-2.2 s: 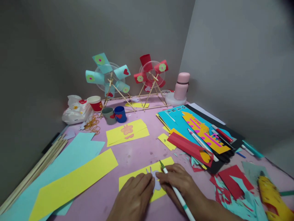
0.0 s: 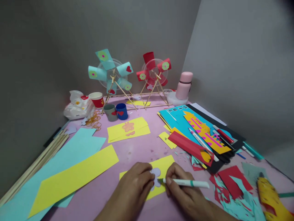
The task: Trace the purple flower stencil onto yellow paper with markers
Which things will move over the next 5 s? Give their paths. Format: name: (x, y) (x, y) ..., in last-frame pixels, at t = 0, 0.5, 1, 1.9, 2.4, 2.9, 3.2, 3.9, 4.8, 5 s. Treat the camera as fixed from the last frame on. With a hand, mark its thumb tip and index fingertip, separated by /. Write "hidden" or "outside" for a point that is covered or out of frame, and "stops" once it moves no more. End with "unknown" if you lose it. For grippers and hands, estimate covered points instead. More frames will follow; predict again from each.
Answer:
white marker with green tip: (183, 182) (183, 190) (181, 191) (182, 191) (182, 192) (184, 192) (185, 192) (187, 188) (186, 185) (185, 185)
right hand: (169, 177)/(167, 185) (167, 186)/(165, 194) (167, 186)/(164, 195) (168, 185)/(166, 195) (168, 185)/(167, 195) (170, 186)/(168, 195) (172, 188)/(169, 197) (173, 185)/(172, 193) (171, 179)/(170, 187) (171, 180)/(169, 189)

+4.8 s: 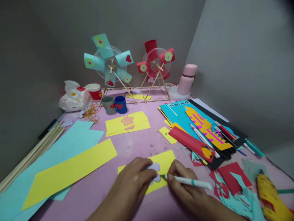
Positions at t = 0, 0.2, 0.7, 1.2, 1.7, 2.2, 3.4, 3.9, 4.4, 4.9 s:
white marker with green tip: (186, 180) (185, 181) (182, 179) (178, 177) (178, 176) (178, 174) (179, 176) (181, 174) stops
left hand: (152, 176)/(159, 178) (152, 176)/(159, 179) (150, 177)/(160, 180) (149, 175)/(156, 177) (149, 175)/(156, 177) (149, 175)/(157, 176) (151, 177)/(157, 179) (152, 176)/(157, 178) (154, 177)/(160, 170) (151, 174)/(160, 171)
right hand: (170, 174)/(169, 183) (171, 175)/(168, 184) (168, 172)/(166, 181) (168, 174)/(165, 179) (169, 174)/(164, 178) (167, 171)/(165, 176) (166, 172)/(165, 178) (168, 170)/(168, 176) (169, 169)/(168, 174) (168, 166)/(169, 173)

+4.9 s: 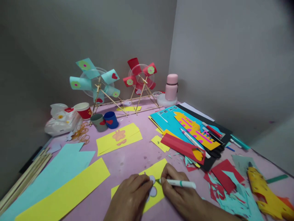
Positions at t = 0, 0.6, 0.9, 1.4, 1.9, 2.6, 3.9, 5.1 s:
white marker with green tip: (176, 183) (175, 181) (173, 181) (170, 179) (168, 179) (166, 181) (163, 177) (161, 174)
right hand: (163, 178)/(164, 186) (161, 176)/(162, 185) (160, 175)/(159, 184) (156, 174)/(158, 183) (155, 175)/(156, 182) (152, 178)/(154, 186) (149, 174)/(150, 181) (147, 173)/(151, 180)

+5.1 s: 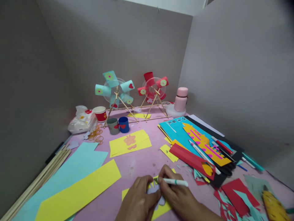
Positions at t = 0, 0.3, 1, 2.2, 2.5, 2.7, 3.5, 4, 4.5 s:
white marker with green tip: (171, 181) (174, 181) (178, 189) (174, 195) (173, 189) (170, 188) (173, 177) (171, 177) (174, 177)
left hand: (154, 196)/(161, 196) (156, 197)/(162, 197) (157, 198)/(163, 195) (153, 200)/(162, 197) (149, 201)/(160, 198) (152, 202)/(160, 197) (156, 203)/(160, 199) stops
right hand: (158, 178)/(161, 185) (160, 176)/(162, 185) (162, 177)/(159, 185) (163, 181)/(162, 192) (160, 177)/(158, 186) (158, 176)/(156, 186) (162, 173)/(164, 182) (161, 175)/(162, 184) (162, 174)/(164, 182)

